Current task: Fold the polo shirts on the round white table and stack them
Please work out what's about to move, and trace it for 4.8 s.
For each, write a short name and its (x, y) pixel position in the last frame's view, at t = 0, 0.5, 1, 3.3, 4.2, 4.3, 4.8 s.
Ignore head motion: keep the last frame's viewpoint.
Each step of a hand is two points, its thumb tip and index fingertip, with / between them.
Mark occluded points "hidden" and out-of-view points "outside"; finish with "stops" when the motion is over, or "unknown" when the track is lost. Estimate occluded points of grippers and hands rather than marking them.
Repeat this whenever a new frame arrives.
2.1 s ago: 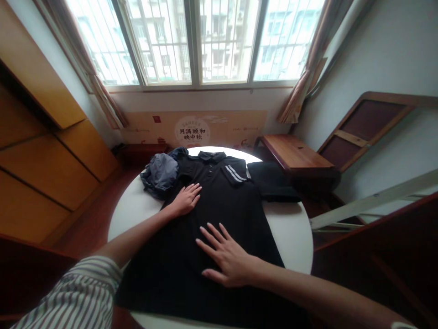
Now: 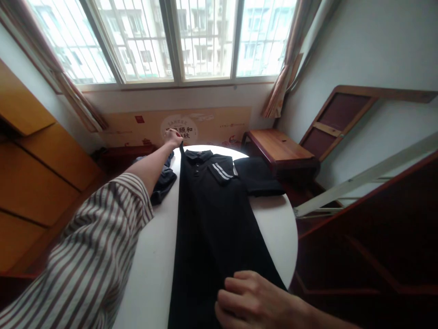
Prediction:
black polo shirt: (209, 228) (227, 231) (230, 231) (228, 219) (228, 227) stops
left hand: (181, 139)/(181, 138) (223, 138)/(223, 138) (238, 148)/(237, 147) (205, 154)/(201, 149) (209, 186)/(210, 185) (207, 239)/(208, 239) (195, 315)/(209, 315)
right hand: (222, 311)/(220, 313) outside/(280, 319) outside/(280, 321) unknown

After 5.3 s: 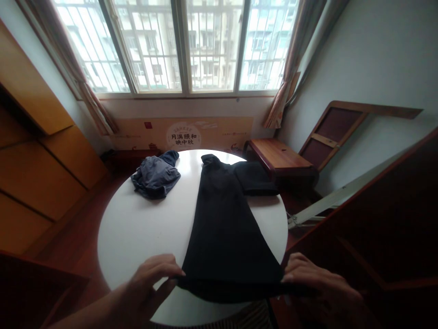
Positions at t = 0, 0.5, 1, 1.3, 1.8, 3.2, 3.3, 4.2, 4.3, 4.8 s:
black polo shirt: (224, 219) (220, 186) (220, 186) (220, 185) (198, 194) (196, 207) stops
left hand: (173, 277)/(184, 276) (197, 157)/(198, 164) (205, 161)/(202, 164) (212, 164)/(206, 165) unknown
right hand: (301, 290)/(283, 279) (230, 153)/(231, 150) (217, 169)/(219, 163) (220, 209)/(211, 197) (201, 221)/(193, 216) (213, 228)/(220, 230) (211, 231)/(216, 228) (219, 230)/(222, 221) (221, 231)/(222, 225) (186, 216)/(190, 199)

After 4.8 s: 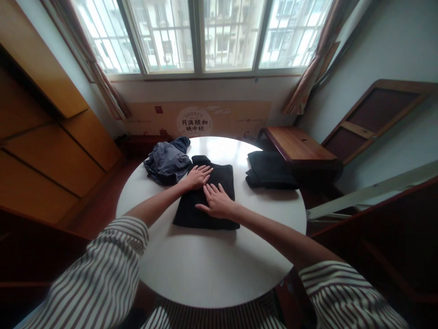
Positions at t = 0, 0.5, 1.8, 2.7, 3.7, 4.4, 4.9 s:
black polo shirt: (206, 196) (206, 196) (207, 198) (210, 197) (212, 189) (210, 192) (209, 193)
left hand: (209, 176)/(213, 169) (205, 172)/(208, 166) (197, 189)/(197, 182) (193, 189)/(193, 174) (199, 173)/(192, 169) (204, 179)/(206, 174) (202, 180)/(196, 168)
right hand: (197, 205)/(202, 188) (202, 241)/(200, 216) (221, 192)/(226, 170) (228, 187)/(226, 177) (226, 171)/(234, 163) (207, 183)/(207, 172) (224, 182)/(226, 178)

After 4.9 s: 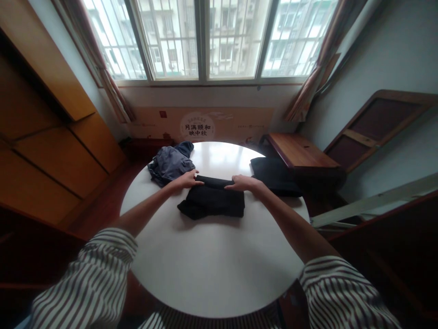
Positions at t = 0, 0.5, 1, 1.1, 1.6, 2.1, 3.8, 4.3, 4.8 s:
black polo shirt: (212, 198) (214, 211) (219, 211) (220, 211) (249, 207) (277, 167) stops
gray-blue polo shirt: (170, 166) (170, 166) (170, 166) (170, 166) (170, 166) (170, 166) hidden (190, 173) (209, 195)
left hand: (205, 185)/(200, 173) (215, 184)/(212, 182) (218, 188)/(214, 184) (220, 186)/(217, 181) (252, 181)/(245, 178) (273, 154)/(270, 148) unknown
right hand: (227, 187)/(229, 184) (228, 224)/(232, 208) (226, 208)/(231, 193) (228, 207)/(228, 191) (251, 224)/(247, 205) (278, 173)/(280, 168) (229, 192)/(227, 196) (212, 200)/(219, 172) (227, 184)/(221, 186)

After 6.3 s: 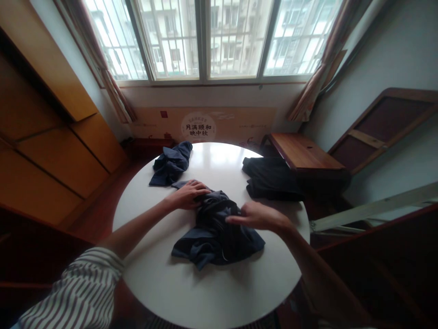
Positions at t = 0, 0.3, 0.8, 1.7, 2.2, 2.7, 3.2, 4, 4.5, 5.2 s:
gray-blue polo shirt: (216, 227) (209, 228) (212, 220) (214, 227) (206, 207) (208, 202) (209, 220) (205, 222) (208, 221) (213, 220)
left hand: (201, 202)/(210, 196) (199, 187)/(199, 192) (198, 217)/(200, 197) (178, 220)/(175, 224) (195, 167)/(198, 167) (165, 245)/(180, 240) (163, 242)/(163, 245) unknown
right hand: (229, 222)/(247, 227) (237, 235)/(239, 242) (236, 229)/(235, 216) (249, 199)/(248, 194) (216, 159)/(217, 161) (240, 249)/(223, 238) (262, 245)/(255, 253) outside/(158, 321) (206, 187)/(210, 178) (248, 169)/(248, 164)

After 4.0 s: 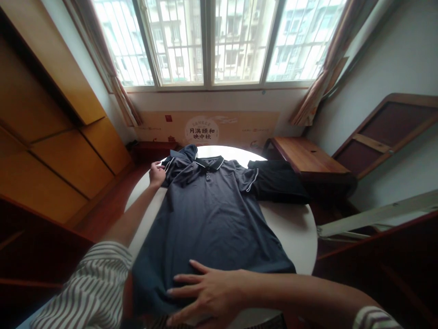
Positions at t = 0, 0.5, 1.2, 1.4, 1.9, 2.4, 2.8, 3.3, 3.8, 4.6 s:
gray-blue polo shirt: (211, 224) (213, 224) (219, 222) (219, 221) (218, 215) (211, 212) (211, 216) (212, 226) stops
right hand: outside/(169, 320) (211, 189)/(215, 180) (252, 173)/(253, 167) (263, 150)/(260, 147) (239, 235)/(242, 226) (276, 279)/(258, 268) (279, 280)/(264, 272) (277, 273)/(274, 266) (257, 165)/(266, 161) (242, 165)/(243, 159)

